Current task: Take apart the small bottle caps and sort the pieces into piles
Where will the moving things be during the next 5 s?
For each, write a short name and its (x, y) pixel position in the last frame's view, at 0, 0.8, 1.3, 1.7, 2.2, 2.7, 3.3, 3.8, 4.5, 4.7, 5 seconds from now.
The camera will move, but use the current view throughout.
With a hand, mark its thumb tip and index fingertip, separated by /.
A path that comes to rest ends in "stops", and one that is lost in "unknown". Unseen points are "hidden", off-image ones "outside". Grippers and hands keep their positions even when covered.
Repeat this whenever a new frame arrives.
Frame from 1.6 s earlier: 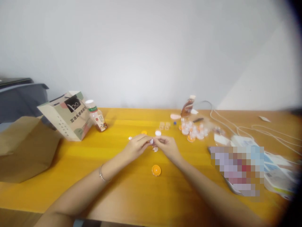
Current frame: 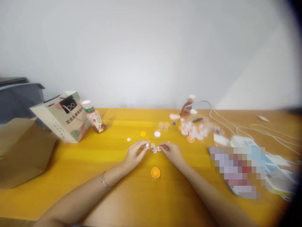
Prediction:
white plastic stem: (147, 146) (153, 152) (154, 152) (154, 151) (153, 152) (148, 149) (148, 146) (149, 148) (177, 145) (175, 145) (174, 144)
left hand: (147, 148)/(149, 143) (154, 152)/(153, 149) (152, 150)/(155, 153) (151, 154)/(156, 147) (153, 154)/(156, 150) (148, 152)/(151, 147) (149, 149)/(149, 144) (150, 151)/(149, 147) (156, 177)/(158, 167) (154, 178)/(156, 170) (155, 184)/(156, 166)
right hand: (160, 147)/(159, 147) (155, 151)/(152, 150) (156, 149)/(154, 151) (155, 150)/(155, 150) (153, 151)/(154, 152) (154, 147)/(156, 148) (152, 147)/(151, 147) (152, 148)/(150, 147) (176, 142)/(175, 142) (175, 141)/(174, 143) (168, 142)/(170, 142)

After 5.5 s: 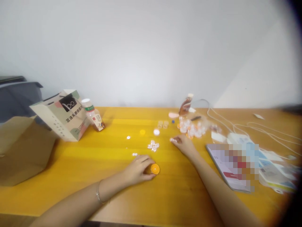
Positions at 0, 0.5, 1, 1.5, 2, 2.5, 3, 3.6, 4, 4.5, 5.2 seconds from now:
orange round cap: (155, 169) (154, 167) (162, 144) (162, 132) stops
tiny white bead: hidden hidden hidden hidden hidden hidden hidden (150, 161) (130, 154) stops
left hand: (155, 175)/(156, 165) (154, 174)/(154, 164) (152, 173)/(153, 165) (152, 173)/(153, 165) (151, 173)/(155, 165) (152, 167)/(153, 168) (151, 167)/(150, 167) (148, 162)/(148, 163) (130, 154)/(131, 154) (133, 151)/(133, 152) (154, 165)/(153, 166)
right hand: (172, 139)/(174, 140) (155, 173)/(155, 167) (163, 147)/(161, 142) (163, 134)/(162, 133) (157, 171)/(154, 161) (155, 168)/(155, 166) stops

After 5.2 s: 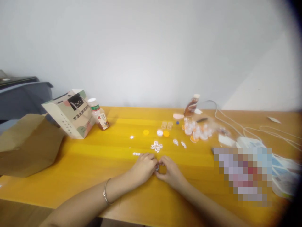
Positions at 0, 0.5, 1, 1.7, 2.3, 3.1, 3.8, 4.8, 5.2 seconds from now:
white round base: (157, 167) (156, 167) (155, 166) (156, 166) (157, 166) (155, 166) (155, 165) (142, 132) (142, 132)
left hand: (157, 166)/(155, 167) (156, 163)/(153, 162) (129, 155)/(130, 154) (154, 165)/(153, 164) (154, 167)/(154, 166) (135, 151)/(136, 150) (126, 149)/(130, 148) (139, 132)/(139, 135) (141, 132)/(141, 135)
right hand: (158, 169)/(159, 168) (158, 170)/(159, 167) (157, 169)/(159, 167) (158, 169)/(158, 167) (159, 169)/(159, 167) (158, 169)/(159, 167) (158, 168)/(159, 165) (165, 155)/(163, 153) (175, 146)/(173, 144)

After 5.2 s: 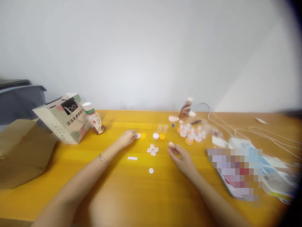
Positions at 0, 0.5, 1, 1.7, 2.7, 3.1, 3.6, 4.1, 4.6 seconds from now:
small white disc: (151, 171) (138, 156) (127, 143) stops
orange round cap: hidden hidden (191, 141) (152, 174) stops
clear plastic cover: hidden hidden (189, 139) (154, 171) stops
left hand: (137, 136)/(137, 139) (153, 172)/(155, 171) (130, 143)/(131, 145) (125, 140)/(127, 138) (151, 180)/(150, 174) (150, 181)/(150, 173) (151, 182)/(151, 172) (149, 181)/(153, 169) (155, 181)/(161, 172)
right hand: (171, 149)/(169, 147) (188, 138)/(189, 132) (186, 140)/(186, 134) (155, 174)/(148, 168) (153, 177)/(151, 172) (152, 178)/(151, 169) (151, 180)/(151, 168) (153, 179)/(151, 171) (152, 179)/(152, 174)

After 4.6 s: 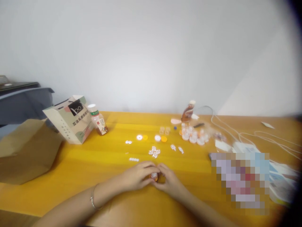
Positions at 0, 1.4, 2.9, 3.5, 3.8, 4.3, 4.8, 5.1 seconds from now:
clear plastic cover: (154, 175) (156, 130) stops
white plastic stem: (154, 175) (153, 174) (151, 159) (152, 163) (153, 162) (152, 159) (152, 162) (152, 164)
left hand: (156, 183)/(162, 174) (155, 160)/(157, 158) (152, 163)/(153, 157) (151, 164)/(155, 160) (152, 164)/(155, 160) (151, 162)/(152, 156) (152, 165)/(154, 160) (151, 166)/(155, 161)
right hand: (153, 181)/(153, 176) (154, 179)/(152, 175) (152, 160)/(148, 159) (153, 160)/(149, 161) (154, 160)/(149, 161) (154, 159)/(153, 158) (153, 159)/(156, 162) (154, 159)/(156, 162)

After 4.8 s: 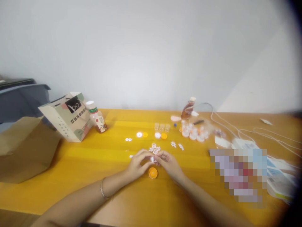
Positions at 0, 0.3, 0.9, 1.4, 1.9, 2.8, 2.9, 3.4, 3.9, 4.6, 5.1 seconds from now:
white plastic stem: (152, 160) (153, 161) (150, 158) (148, 154) (153, 158) (153, 158) (155, 158) (153, 158) (150, 161) (149, 157) (151, 158)
left hand: (153, 162)/(154, 157) (152, 163)/(155, 158) (149, 160)/(154, 154) (149, 156)/(151, 148) (152, 158)/(153, 157) (150, 157)/(153, 157) (151, 160)/(154, 151) (151, 162)/(155, 156) (148, 163)/(154, 157) (149, 159)/(153, 152) (149, 161)/(154, 153)
right hand: (154, 157)/(156, 159) (155, 156)/(156, 159) (161, 151)/(161, 151) (160, 148)/(162, 149) (156, 161)/(152, 160) (155, 157)/(154, 157) (155, 157)/(155, 157) (155, 156)/(155, 158) (160, 152)/(160, 154) (157, 151)/(158, 150) (152, 162)/(153, 159)

